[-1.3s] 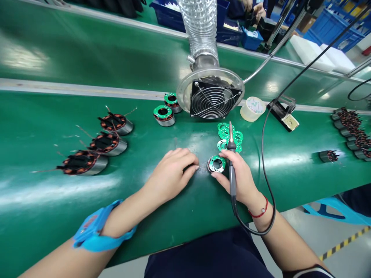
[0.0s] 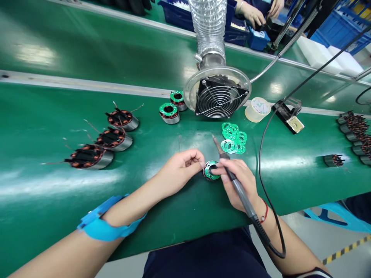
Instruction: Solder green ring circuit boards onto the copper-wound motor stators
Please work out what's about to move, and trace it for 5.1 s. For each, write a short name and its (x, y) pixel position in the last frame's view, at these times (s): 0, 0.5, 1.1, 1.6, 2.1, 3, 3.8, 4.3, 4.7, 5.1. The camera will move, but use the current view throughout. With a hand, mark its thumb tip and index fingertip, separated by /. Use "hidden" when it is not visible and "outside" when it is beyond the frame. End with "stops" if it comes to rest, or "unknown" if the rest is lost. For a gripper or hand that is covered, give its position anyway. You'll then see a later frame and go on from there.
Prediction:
soldering iron: (237, 184) (266, 195) (223, 177) (224, 178) (246, 181) (255, 180) (228, 177) (241, 184) (268, 193) (263, 193)
right hand: (222, 176)/(219, 162) (241, 191)/(235, 180) (212, 177)/(209, 159) (212, 176)/(209, 158) (229, 174)/(230, 157) (237, 175)/(240, 155) (212, 178)/(213, 157) (224, 172)/(223, 157) (244, 187)/(238, 174) (237, 185)/(233, 177)

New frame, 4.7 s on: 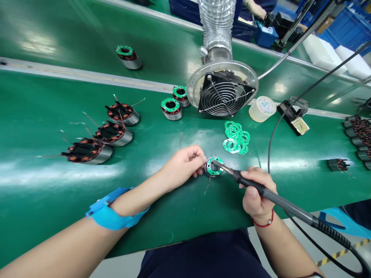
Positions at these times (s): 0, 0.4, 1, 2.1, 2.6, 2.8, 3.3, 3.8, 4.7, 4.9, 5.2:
soldering iron: (272, 198) (267, 198) (227, 181) (268, 198) (257, 189) (246, 182) (225, 177) (231, 177) (261, 193) (264, 198) (263, 199)
left hand: (208, 160)/(203, 163) (205, 159)/(201, 163) (205, 159)/(201, 166) (206, 156)/(204, 161) (205, 157)/(204, 162) (207, 156)/(205, 161) (205, 157)/(204, 162) (206, 162)/(205, 166) (200, 161)/(197, 168) stops
right hand: (247, 190)/(241, 176) (240, 188)/(235, 179) (219, 179)/(210, 157) (244, 190)/(237, 177) (236, 184)/(238, 164) (231, 174)/(231, 157) (217, 177)/(209, 156) (215, 175)/(218, 154) (239, 186)/(235, 169) (238, 190)/(231, 179) (238, 191)/(231, 178)

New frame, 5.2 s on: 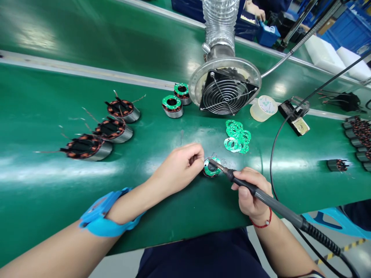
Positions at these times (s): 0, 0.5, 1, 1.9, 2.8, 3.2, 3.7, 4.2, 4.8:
soldering iron: (265, 198) (236, 175) (243, 173) (228, 176) (230, 176) (228, 178) (234, 175) stops
stator with green ring board: (212, 168) (212, 167) (218, 168) (210, 165) (213, 165) (212, 166) (218, 161) (222, 159) (223, 160)
left hand: (201, 157)/(198, 165) (201, 160)/(202, 159) (210, 171)/(221, 162) (208, 173)/(207, 153) (200, 159)/(208, 154) (203, 156)/(199, 163) (206, 163)/(212, 154) (207, 166)/(212, 160) (210, 161)/(211, 162)
right hand: (240, 190)/(233, 177) (221, 170)/(225, 151) (229, 166)/(231, 152) (209, 175)/(218, 154) (215, 172)/(219, 156) (212, 173)/(215, 158) (219, 168)/(224, 153) (223, 166)/(230, 151) (221, 167)/(230, 153)

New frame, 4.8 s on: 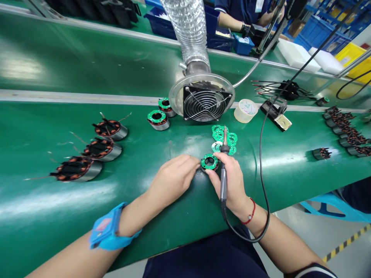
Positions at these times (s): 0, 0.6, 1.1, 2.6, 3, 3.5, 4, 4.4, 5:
soldering iron: (224, 175) (229, 173) (232, 173) (239, 173) (239, 165) (246, 161) (262, 140) (248, 149) (222, 151)
stator with green ring board: (209, 163) (207, 160) (213, 157) (159, 106) (153, 104) (129, 72) (72, 66) stops
stator with green ring board: (158, 120) (158, 120) (158, 120) (166, 117) (164, 112) (145, 79) (94, 77) stops
stator with green ring board: (166, 107) (166, 107) (166, 107) (168, 106) (167, 97) (146, 66) (100, 65) stops
copper-wound stator: (111, 130) (111, 130) (111, 130) (111, 130) (111, 130) (111, 130) (111, 130) (135, 126) (181, 163)
left hand: (197, 165)/(199, 166) (196, 167)/(202, 162) (208, 184)/(212, 159) (161, 113)/(167, 101) (160, 109)/(166, 107) (147, 68)/(144, 60) (111, 143)/(111, 137) (146, 129)/(131, 126) (177, 172)/(168, 156)
right hand: (208, 169)/(214, 155) (213, 168)/(221, 152) (216, 167)/(224, 152) (227, 166)/(227, 152) (230, 162)/(229, 152) (237, 155)/(236, 147) (248, 124)/(247, 116) (236, 147)/(235, 138) (221, 156)/(212, 143)

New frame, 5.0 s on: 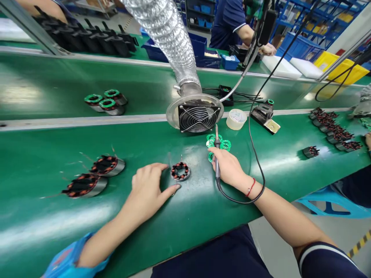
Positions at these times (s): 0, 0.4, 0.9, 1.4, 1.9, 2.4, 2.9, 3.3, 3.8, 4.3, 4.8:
soldering iron: (217, 158) (224, 170) (243, 171) (243, 173) (244, 173) (240, 178) (223, 171) (219, 169) (223, 182) (203, 172) (216, 180)
copper-wound stator: (180, 171) (186, 175) (191, 178) (192, 173) (192, 173) (193, 174) (190, 177) (196, 181) (202, 179) (193, 174) (202, 174)
green ring circuit board: (212, 157) (205, 165) (205, 165) (205, 165) (205, 165) (205, 165) (208, 168) (207, 181) (215, 181) (198, 170) (205, 173)
left hand: (177, 181)/(167, 166) (188, 181)/(185, 163) (195, 186)/(197, 169) (197, 181)/(198, 165) (195, 179)/(197, 164) (194, 179)/(198, 165) (195, 183)/(192, 165) (197, 186)/(201, 174) (194, 185)/(192, 192) (196, 176)/(199, 166) (207, 178)/(206, 166)
right hand: (217, 162)/(207, 151) (217, 169)/(210, 157) (227, 171)/(225, 168) (224, 173)/(224, 170) (224, 173)/(223, 169) (224, 174)/(224, 167) (207, 172)/(207, 157) (204, 174)/(206, 153) (209, 189)/(209, 165) (198, 173)/(190, 159) (212, 177)/(202, 162)

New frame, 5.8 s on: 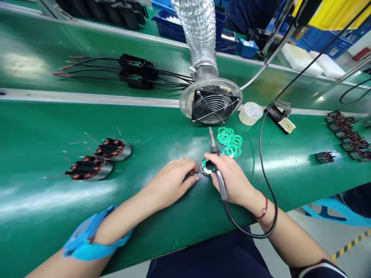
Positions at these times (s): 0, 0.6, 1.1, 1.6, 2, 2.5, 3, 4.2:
soldering iron: (219, 171) (218, 181) (246, 181) (250, 184) (220, 177) (226, 175) (223, 186) (219, 181)
copper-wound stator: (208, 167) (205, 170) (207, 169) (206, 170) (206, 170) (208, 168) (203, 173) (205, 173)
green ring circuit board: (209, 165) (207, 169) (208, 167) (208, 168) (208, 168) (210, 168) (205, 172) (206, 172)
left hand: (198, 175)/(196, 175) (205, 163)/(201, 170) (198, 162)/(195, 167) (198, 162)/(194, 168) (197, 161)/(193, 167) (197, 165)/(199, 170) (200, 164)/(198, 170) (196, 164)/(193, 169)
right hand: (214, 174)/(205, 158) (209, 178)/(202, 163) (227, 176)/(224, 162) (229, 180)/(223, 170) (212, 178)/(199, 159) (212, 176)/(210, 156) (212, 178)/(203, 166) (209, 181)/(199, 162)

